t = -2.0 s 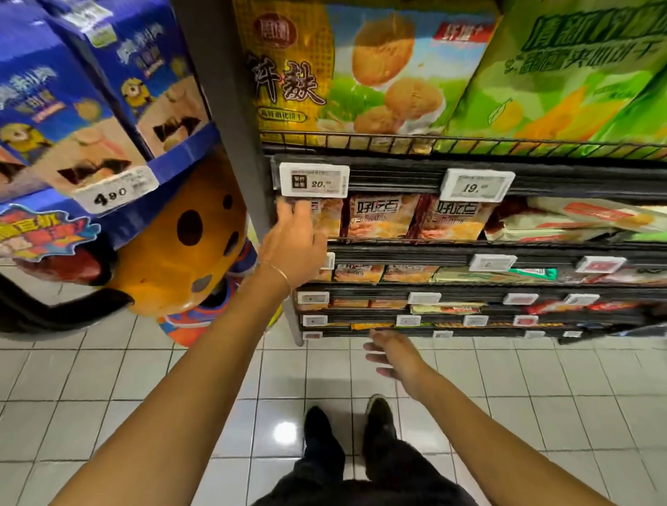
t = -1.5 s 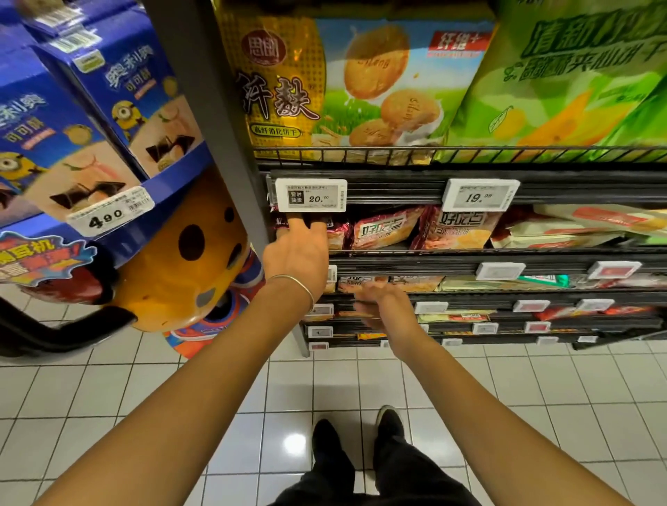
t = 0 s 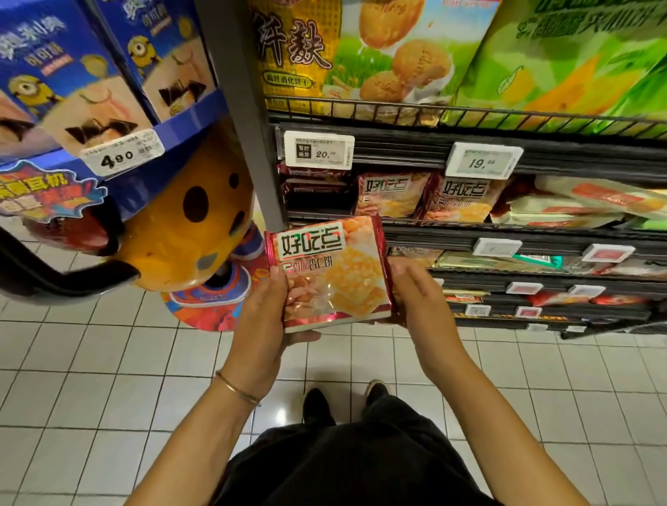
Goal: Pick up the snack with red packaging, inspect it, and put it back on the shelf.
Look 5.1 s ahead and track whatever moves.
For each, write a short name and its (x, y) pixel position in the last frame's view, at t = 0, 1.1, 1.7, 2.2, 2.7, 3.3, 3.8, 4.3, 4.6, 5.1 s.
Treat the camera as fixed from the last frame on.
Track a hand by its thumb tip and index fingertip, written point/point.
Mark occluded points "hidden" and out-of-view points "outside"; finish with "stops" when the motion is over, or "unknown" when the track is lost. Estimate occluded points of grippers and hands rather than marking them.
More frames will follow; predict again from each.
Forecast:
red cracker packet: (329, 272) (320, 284) (328, 291) (328, 304) (323, 311) (317, 329) (328, 317) (335, 293) (321, 280) (316, 289)
left hand: (279, 267)/(306, 263) (264, 270)/(286, 260) (273, 289)/(280, 270) (277, 278)/(289, 267) (262, 277)/(271, 285) (252, 293)/(260, 298) (265, 284)/(277, 283) (282, 300)/(299, 287) (267, 294)/(279, 295) (263, 300)/(275, 303)
right hand: (392, 257)/(374, 264) (379, 278)/(368, 286) (385, 278)/(357, 271) (384, 267)/(373, 271) (384, 277)/(376, 290) (381, 282)/(382, 305) (362, 283)/(358, 279) (378, 264)/(366, 266) (373, 271)/(352, 275) (370, 285)/(356, 303)

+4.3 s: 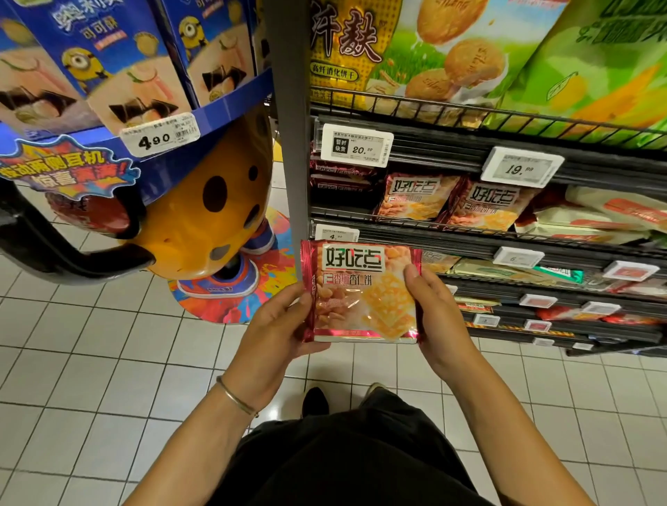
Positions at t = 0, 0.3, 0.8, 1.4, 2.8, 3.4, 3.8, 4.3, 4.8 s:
red cracker packet: (362, 291) (348, 277) (340, 286) (352, 283) (387, 266) (359, 301) (362, 291) (375, 298) (366, 306)
left hand: (309, 295)/(326, 283) (291, 287)/(304, 289) (286, 294)/(299, 297) (301, 296)/(305, 310) (339, 308)/(335, 286) (317, 283)/(336, 277) (308, 283)/(347, 303) (343, 308)/(347, 292) (340, 311)/(337, 280)
right hand: (406, 265)/(390, 267) (401, 272)/(376, 274) (394, 286)/(378, 303) (413, 274)/(401, 298) (409, 297)/(403, 266) (408, 287)/(402, 245) (382, 310)/(381, 276) (420, 274)/(390, 289) (402, 275)/(380, 290)

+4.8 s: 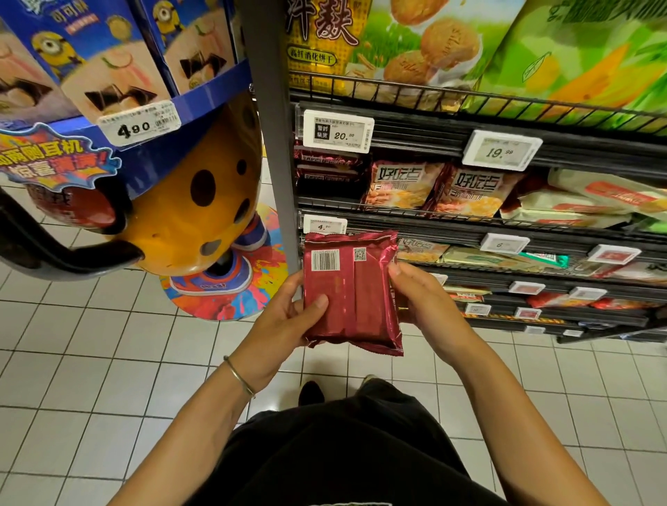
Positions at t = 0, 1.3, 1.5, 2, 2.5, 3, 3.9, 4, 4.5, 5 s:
red cracker packet: (351, 291) (349, 308) (338, 311) (328, 328) (337, 286) (353, 257) (343, 286) (342, 289) (338, 281) (337, 282)
left hand: (326, 296)/(323, 267) (312, 296)/(327, 285) (304, 293)/(324, 296) (294, 307)/(311, 306) (315, 304)/(315, 277) (286, 262)/(331, 279) (312, 281)/(320, 264) (312, 284)/(319, 266) (296, 277)/(304, 266) (301, 281)/(302, 267)
right hand: (386, 259)/(366, 276) (402, 259)/(402, 262) (394, 268)/(397, 246) (386, 280)/(385, 285) (383, 261)/(389, 247) (392, 264)/(384, 259) (392, 257)/(377, 256) (383, 269)/(377, 264) (382, 270)/(387, 281) (385, 287)/(390, 296)

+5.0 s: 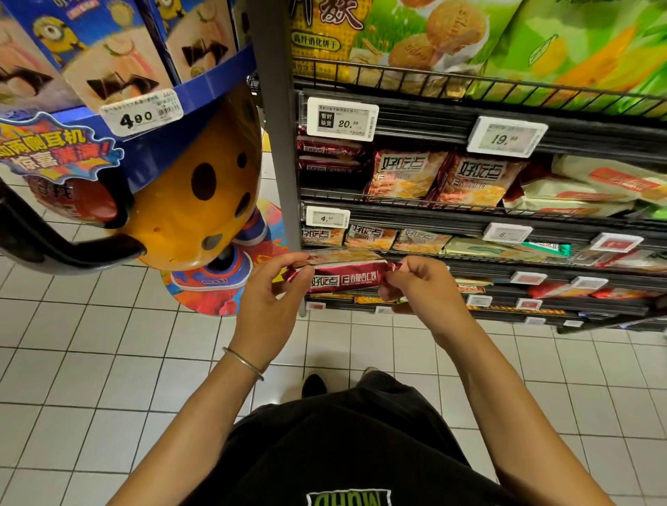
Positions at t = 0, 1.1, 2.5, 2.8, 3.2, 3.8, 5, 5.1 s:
red cracker packet: (342, 271) (362, 263) (353, 250) (353, 237) (366, 260) (369, 270) (377, 251) (375, 243)
left hand: (306, 270)/(307, 256) (317, 268)/(320, 253) (304, 260)/(297, 258) (310, 279)/(306, 248) (295, 223)/(316, 221) (300, 236)/(309, 223) (339, 272)/(343, 257) (341, 264)/(344, 249)
right hand: (390, 276)/(395, 285) (391, 256)/(369, 264) (373, 255)/(368, 253) (369, 271)/(370, 243) (386, 301)/(376, 254) (405, 254)/(399, 226) (434, 227)/(431, 245) (416, 228)/(419, 232)

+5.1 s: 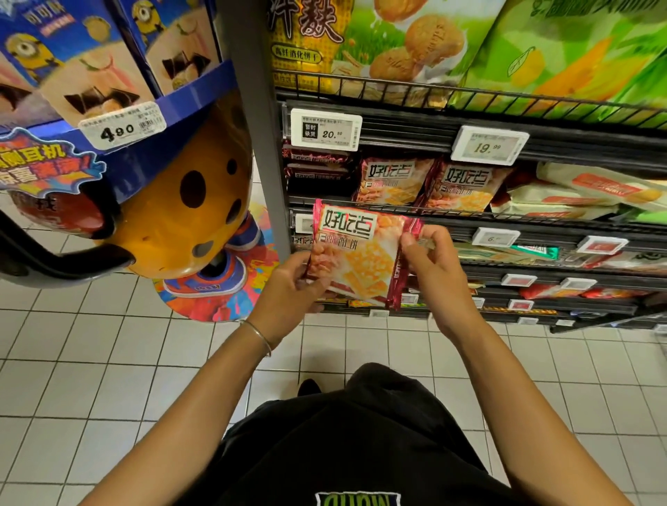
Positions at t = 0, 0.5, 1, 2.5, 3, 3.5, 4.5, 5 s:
red cracker packet: (361, 254) (345, 201) (343, 184) (314, 180) (324, 179) stops
red cracker packet: (392, 180) (392, 180) (392, 180) (366, 188) (370, 187) (373, 181) (361, 257) (360, 282)
left hand: (329, 273)/(332, 258) (351, 183)/(329, 192) (346, 170)/(319, 166) (342, 167)/(300, 162) (362, 188)/(320, 171) (396, 181)/(379, 164) (337, 241)/(346, 253) (312, 272)/(320, 267)
right hand: (402, 237)/(405, 240) (369, 209)/(381, 179) (365, 199)/(377, 171) (419, 181)/(437, 197) (425, 170)/(435, 153) (447, 177)/(464, 154) (430, 243)/(429, 243) (428, 258)/(424, 272)

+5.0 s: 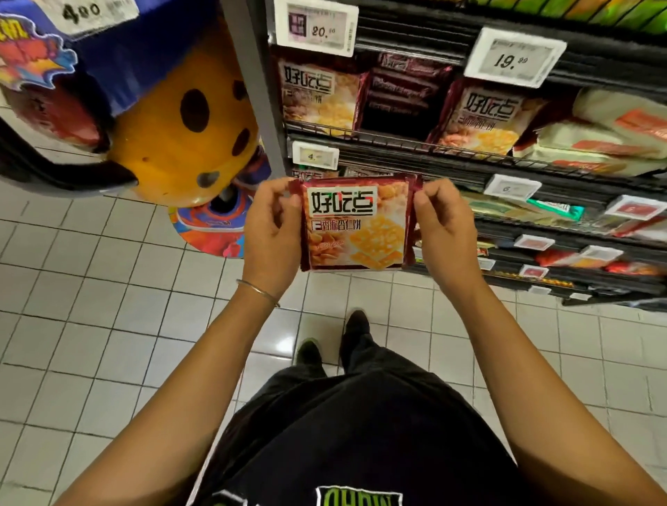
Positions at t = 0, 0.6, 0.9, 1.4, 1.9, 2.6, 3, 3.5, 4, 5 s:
red cracker packet: (356, 223) (389, 268) (436, 285) (440, 323) (445, 337) (422, 292) (419, 283) (432, 285) (441, 289) (450, 300)
left hand: (292, 196)/(301, 191) (316, 202)/(328, 211) (349, 215)/(362, 214) (364, 252)/(372, 262) (386, 264)/(383, 272) (352, 241)/(377, 246) (369, 251)/(378, 250) (359, 265)/(378, 264) (367, 298)/(378, 303) (374, 278)/(382, 269)
right hand: (421, 193)/(414, 209) (462, 226)/(453, 204) (499, 241)/(502, 226) (495, 250)/(490, 256) (492, 259)/(488, 275) (467, 266)/(456, 250) (460, 263)/(444, 280) (477, 268)/(460, 282) (480, 269)/(468, 282) (492, 276)/(495, 277)

